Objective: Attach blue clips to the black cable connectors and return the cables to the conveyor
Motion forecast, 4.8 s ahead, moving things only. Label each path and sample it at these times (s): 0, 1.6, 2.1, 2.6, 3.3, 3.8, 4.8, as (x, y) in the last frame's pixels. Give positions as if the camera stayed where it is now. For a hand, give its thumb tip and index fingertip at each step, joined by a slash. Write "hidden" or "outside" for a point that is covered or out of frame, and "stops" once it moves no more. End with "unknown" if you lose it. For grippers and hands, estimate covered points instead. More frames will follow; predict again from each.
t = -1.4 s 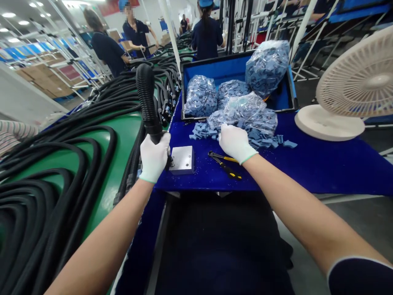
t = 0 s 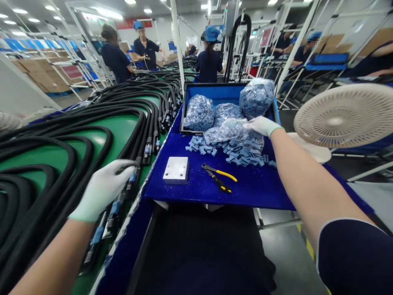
clear plastic bag of blue clips: (233, 133) (230, 136) (228, 143) (233, 134) (234, 128) (231, 124) (220, 136)
left hand: (135, 167)/(136, 164) (217, 136)/(208, 135) (215, 145)/(209, 149) (215, 137)/(207, 143) (217, 129)/(207, 137) unknown
right hand: (245, 127)/(249, 127) (246, 139)/(247, 136) (241, 132)/(240, 128) (248, 115)/(248, 116) (252, 107)/(251, 109) (238, 112)/(236, 112) (239, 138)/(228, 129)

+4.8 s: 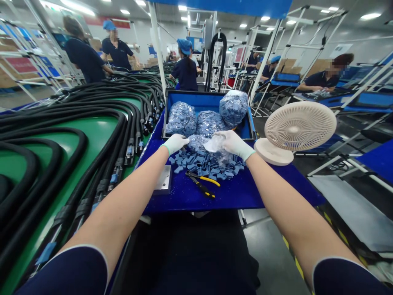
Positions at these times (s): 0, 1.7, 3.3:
clear plastic bag of blue clips: (204, 144) (207, 137) (206, 119)
left hand: (190, 137)/(188, 134) (206, 139)/(209, 138) (190, 146)/(194, 130)
right hand: (222, 145)/(211, 137) (209, 141)/(202, 135) (207, 111)/(214, 114)

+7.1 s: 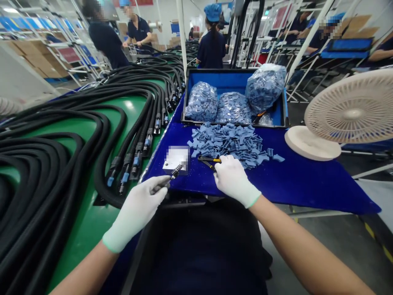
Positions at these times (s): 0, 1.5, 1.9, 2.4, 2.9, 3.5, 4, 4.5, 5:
yellow and black pliers: (210, 162) (189, 173) (191, 171) (218, 175) stops
black corrugated cable with connector: (114, 199) (108, 179) (118, 179) (121, 174) (137, 178) (156, 152) (152, 125) (149, 103) (146, 105)
small blue clip: hidden hidden hidden hidden hidden hidden hidden (190, 155) (166, 148)
left hand: (169, 186)/(171, 177) (179, 154)/(183, 149) (183, 155)/(184, 150) (189, 159)/(192, 150) (206, 180)/(214, 178) (190, 185)/(193, 187) unknown
right hand: (216, 173)/(220, 173) (200, 185)/(193, 179) (198, 180)/(194, 178) (201, 189)/(201, 174) (207, 191)/(208, 162) (205, 192)/(205, 173) (209, 155)/(208, 157) (187, 163)/(190, 161) (164, 152)/(174, 155)

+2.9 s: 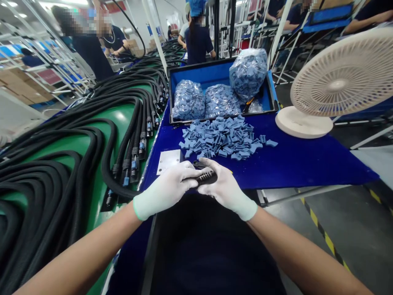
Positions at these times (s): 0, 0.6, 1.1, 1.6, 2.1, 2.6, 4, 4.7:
black corrugated cable with connector: (120, 191) (135, 162) (128, 135) (122, 113) (121, 115) (74, 143) (88, 175) hidden
black corrugated cable with connector: hidden hidden hidden hidden hidden hidden (65, 219) (85, 197)
small blue clip: hidden hidden hidden (182, 157) (155, 154) (118, 180) (117, 217) hidden
left hand: (197, 179)/(206, 175) (183, 187)/(186, 188) unknown
right hand: (200, 190)/(199, 160) (198, 191)/(195, 172) (201, 153)/(200, 155) (178, 166)/(181, 163) (154, 158)/(165, 159) (152, 164)/(161, 165) (152, 186)/(151, 184) (181, 206)/(164, 209)

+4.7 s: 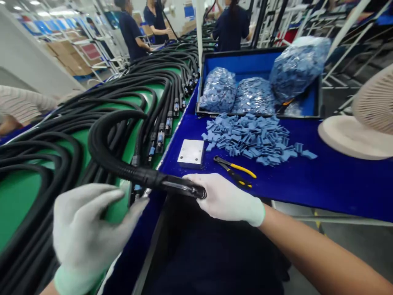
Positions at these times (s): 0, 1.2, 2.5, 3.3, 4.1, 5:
yellow and black pliers: (234, 170) (205, 174) (233, 172) stops
black corrugated cable with connector: (117, 166) (130, 172) (135, 161) (133, 170) hidden (166, 88)
small blue clip: hidden hidden hidden hidden (236, 149) (179, 141)
left hand: (147, 199)/(138, 187) (187, 166)/(189, 160) (203, 152)/(206, 143) (212, 173)/(212, 152) unknown
right hand: (203, 199)/(186, 197) (212, 188)/(188, 189) (219, 191)/(217, 171) (220, 184)/(221, 165) (241, 150)/(236, 148) (177, 148)/(186, 151)

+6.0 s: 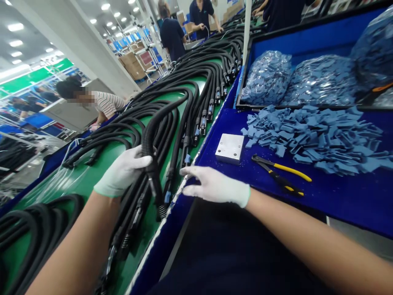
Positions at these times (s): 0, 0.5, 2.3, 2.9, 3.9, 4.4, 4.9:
yellow and black pliers: (280, 174) (280, 174) (249, 162) (248, 158) (280, 166) stops
black corrugated cable with connector: (148, 143) (166, 135) (194, 132) (192, 134) (200, 141) (206, 138) (197, 64)
left hand: (152, 157)/(153, 153) (201, 178)/(205, 165) (252, 137)/(257, 136) (255, 140)/(250, 135) (263, 169)/(274, 167) (244, 162)/(246, 168) (228, 104)/(223, 103)
right hand: (184, 191)/(178, 172) (224, 199)/(207, 187) (260, 172)/(253, 170) (252, 168)/(253, 166) (266, 182)/(267, 160) (267, 183)/(269, 163) (285, 151)/(283, 155)

